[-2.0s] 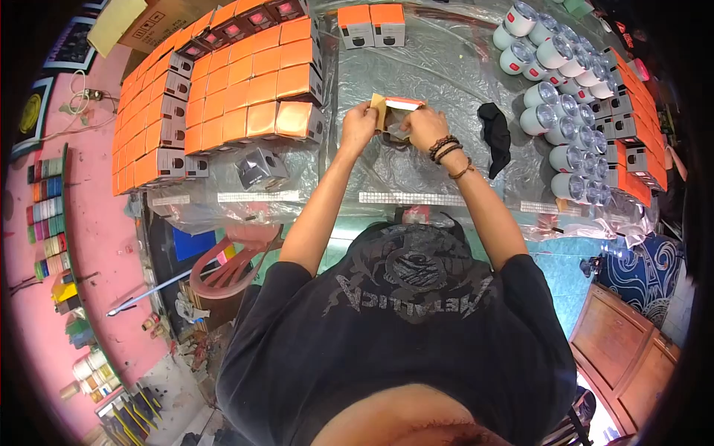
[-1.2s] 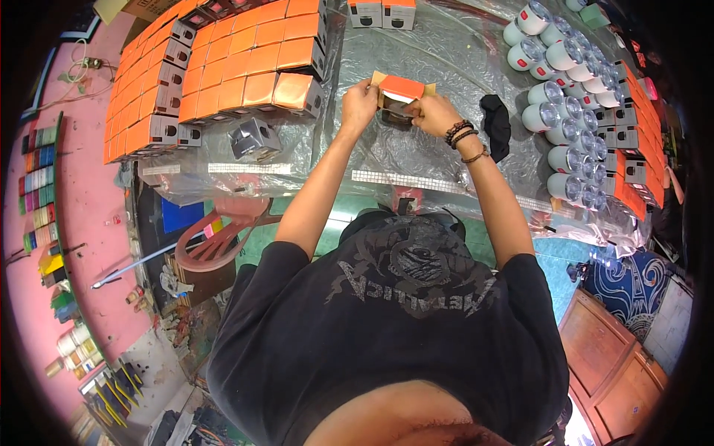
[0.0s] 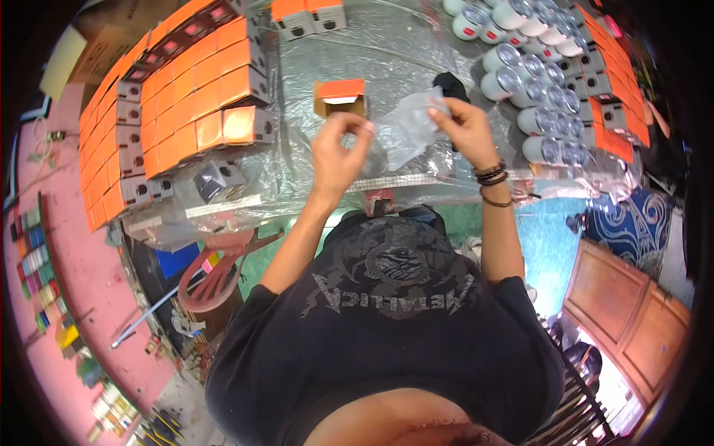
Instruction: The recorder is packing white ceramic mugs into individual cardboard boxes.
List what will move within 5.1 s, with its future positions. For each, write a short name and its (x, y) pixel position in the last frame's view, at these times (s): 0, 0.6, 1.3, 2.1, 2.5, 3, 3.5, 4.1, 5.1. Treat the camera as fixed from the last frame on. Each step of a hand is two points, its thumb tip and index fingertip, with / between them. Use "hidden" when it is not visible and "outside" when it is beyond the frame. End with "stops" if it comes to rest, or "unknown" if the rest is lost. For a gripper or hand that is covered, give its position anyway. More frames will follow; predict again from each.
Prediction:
clear plastic bag: (407, 126) (403, 134) (427, 113) (422, 119) (412, 119) (431, 114) (442, 122) (418, 115) (402, 107)
white lidded mug with red logo: (500, 84) (500, 84) (495, 88) (471, 123) (462, 122) (441, 147) (446, 157) (434, 133) (424, 113)
left hand: (360, 125)/(349, 112) (388, 127)/(396, 129) (409, 103)/(413, 106) (422, 110)/(420, 110) (427, 114)/(424, 116) (440, 128)/(430, 126) (447, 156)/(420, 140) (438, 144)/(411, 126) (411, 125)/(405, 125)
right hand: (430, 114)/(427, 111) (477, 102)/(490, 93) (483, 94)/(507, 81) (490, 142)/(482, 103) (476, 147)/(476, 106) (468, 138)/(467, 123) (461, 163)/(457, 139) (443, 143)/(439, 123) (438, 94)/(431, 102)

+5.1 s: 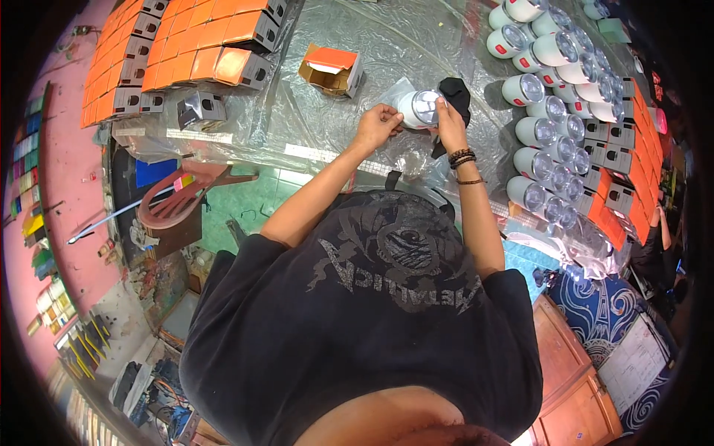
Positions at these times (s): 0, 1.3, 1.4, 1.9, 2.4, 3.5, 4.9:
clear plastic bag: (399, 96) (417, 103) (420, 103) (431, 97) (431, 101) (424, 104) (423, 143)
white lidded mug with red logo: (419, 109) (423, 108) (424, 109) (425, 99) (421, 105) (430, 105) (478, 99)
left hand: (401, 115)/(396, 114) (413, 107)/(398, 114) (413, 106)/(400, 111) (410, 90)/(400, 93) (408, 83)/(394, 86) (431, 132)/(422, 81) (421, 127)/(420, 78)
right hand: (440, 96)/(432, 102) (438, 104)/(441, 106) (439, 104)/(443, 106) (456, 97)/(458, 98) (460, 94)/(461, 93) (429, 107)/(437, 103) (494, 82)/(509, 79)

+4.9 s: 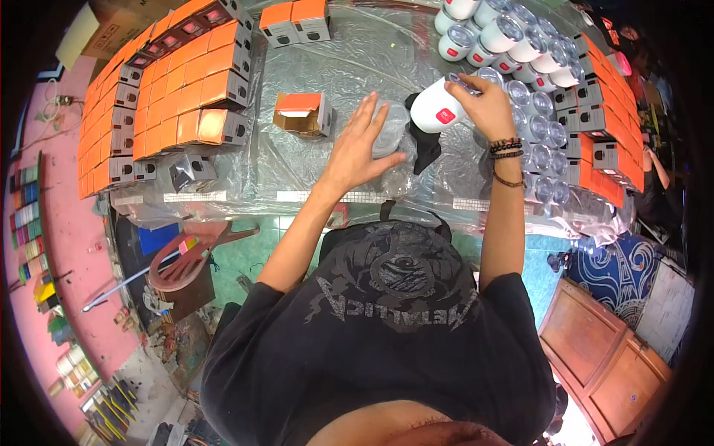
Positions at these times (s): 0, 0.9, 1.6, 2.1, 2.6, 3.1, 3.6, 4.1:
white lidded mug with red logo: (440, 106) (383, 125) (380, 117) (406, 124) (409, 123) (386, 74) (435, 54) (444, 69)
black cloth: (424, 143) (447, 127) (404, 124) (478, 116) (455, 123) (432, 86) (478, 68) (441, 120)
left hand: (394, 148)/(381, 102) (359, 105)/(384, 104) (376, 105)/(379, 87) (370, 99)/(398, 90) (376, 101)/(396, 83) (368, 62)/(363, 47) (401, 31)/outside (452, 31)/(449, 14)
right hand: (449, 85)/(463, 79) (451, 132)/(457, 127) (409, 135)/(421, 106) (518, 121)/(498, 97) (460, 128)/(457, 103) (402, 109)/(424, 59) (450, 83)/(463, 33) (476, 80)/(447, 42)

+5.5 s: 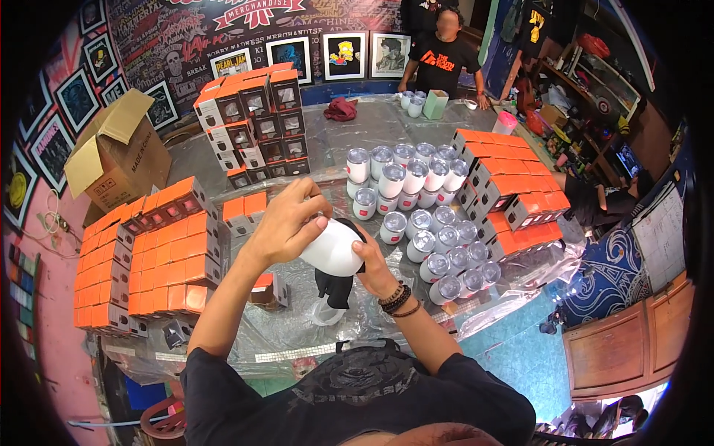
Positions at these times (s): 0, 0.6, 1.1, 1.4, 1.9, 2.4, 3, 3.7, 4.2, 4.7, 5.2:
white lidded mug with red logo: (330, 246) (331, 245) (325, 246) (329, 239) (331, 240) (325, 243) (325, 240) (325, 240) (325, 245) (307, 272) (328, 299)
black cloth: (338, 279) (337, 283) (333, 282) (337, 275) (376, 240) (368, 245) (366, 244) (366, 245) (362, 248) (345, 280) (348, 288)
left hand: (325, 224)/(323, 213) (325, 223)/(321, 214) (316, 221)/(312, 212) (303, 208)/(298, 194) (305, 245)/(302, 204) (303, 247)/(301, 206) (304, 244)/(303, 204) (304, 244)/(303, 204) (304, 248)/(298, 211) (297, 265)/(300, 259) (319, 301)/(312, 278)
right hand: (354, 242)/(336, 225) (354, 243)/(336, 225) (349, 243)/(333, 225) (346, 245)/(345, 215) (323, 275)/(363, 231) (320, 274)/(351, 243) (319, 273)/(349, 241) (320, 273)/(349, 244) (319, 276)/(347, 237) (343, 275)/(355, 258) (396, 236)/(381, 209)

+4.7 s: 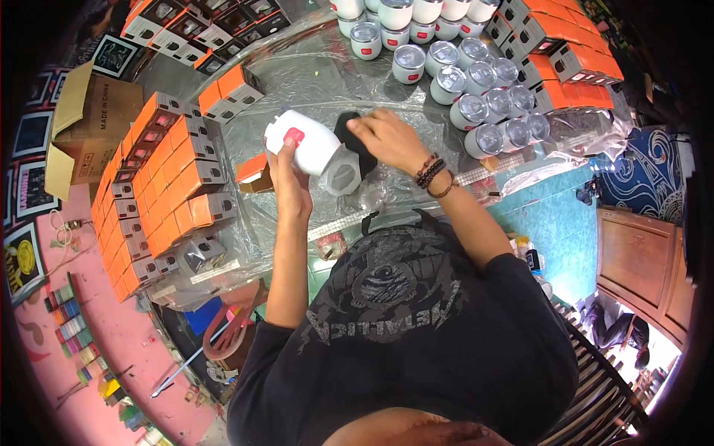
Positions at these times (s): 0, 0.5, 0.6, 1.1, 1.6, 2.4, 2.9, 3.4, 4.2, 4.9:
white lidded mug with red logo: (301, 142) (332, 173) (334, 175) (320, 182) (320, 175) (319, 171) (322, 171) (327, 167) (324, 167) (322, 171)
white lidded mug with red logo: (408, 64) (405, 65) (405, 66) (419, 64) (428, 91) (410, 76) (403, 68) stops
white lidded mug with red logo: (442, 58) (442, 58) (442, 58) (442, 58) (442, 58) (442, 58) (442, 58) (442, 58) (439, 41) (435, 11)
left hand: (283, 139)/(289, 128) (318, 181)/(308, 149) (316, 184)/(311, 154) (299, 196)/(295, 153) (296, 188)/(300, 147) (286, 182)/(304, 149) (293, 176)/(308, 154) stops
right hand: (348, 135)/(362, 108) (415, 75)/(390, 45) (414, 73)/(388, 45) (435, 47)/(392, 22) (445, 63)/(389, 48) (422, 54)/(378, 35) (412, 77)/(388, 53) (425, 56)/(399, 33) (457, 54)/(431, 24) outside

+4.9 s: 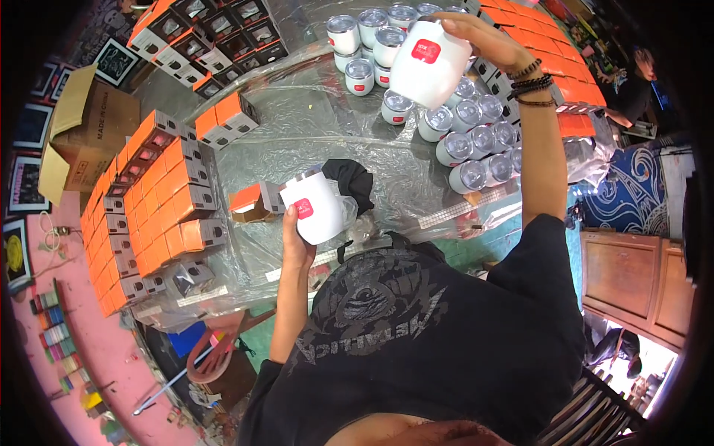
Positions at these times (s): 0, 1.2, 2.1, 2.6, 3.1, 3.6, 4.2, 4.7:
clear plastic bag: (347, 209) (347, 209) (347, 209) (328, 213) (308, 218) (330, 210) (328, 218) (324, 228)
white lidded mug with red logo: (314, 206) (319, 215) (311, 236) (287, 261) (344, 245) (387, 216) (366, 211) (354, 216)
white lidded mug with red logo: (430, 64) (439, 72) (435, 88) (419, 96) stops
left hand: (288, 205)/(303, 188) (293, 216)/(310, 200) (284, 234)/(298, 212) (269, 255)/(280, 238) (346, 272)/(333, 221) (342, 227)/(323, 196) (327, 208)/(325, 206) (324, 217)/(329, 213)
right hand: (442, 27)/(426, 20) (441, 75)/(441, 46) (442, 94)/(435, 66) (348, 205)/(354, 184) (350, 254)/(348, 215) (407, 222)/(395, 201) (386, 211)/(374, 201) (364, 219)/(368, 201)

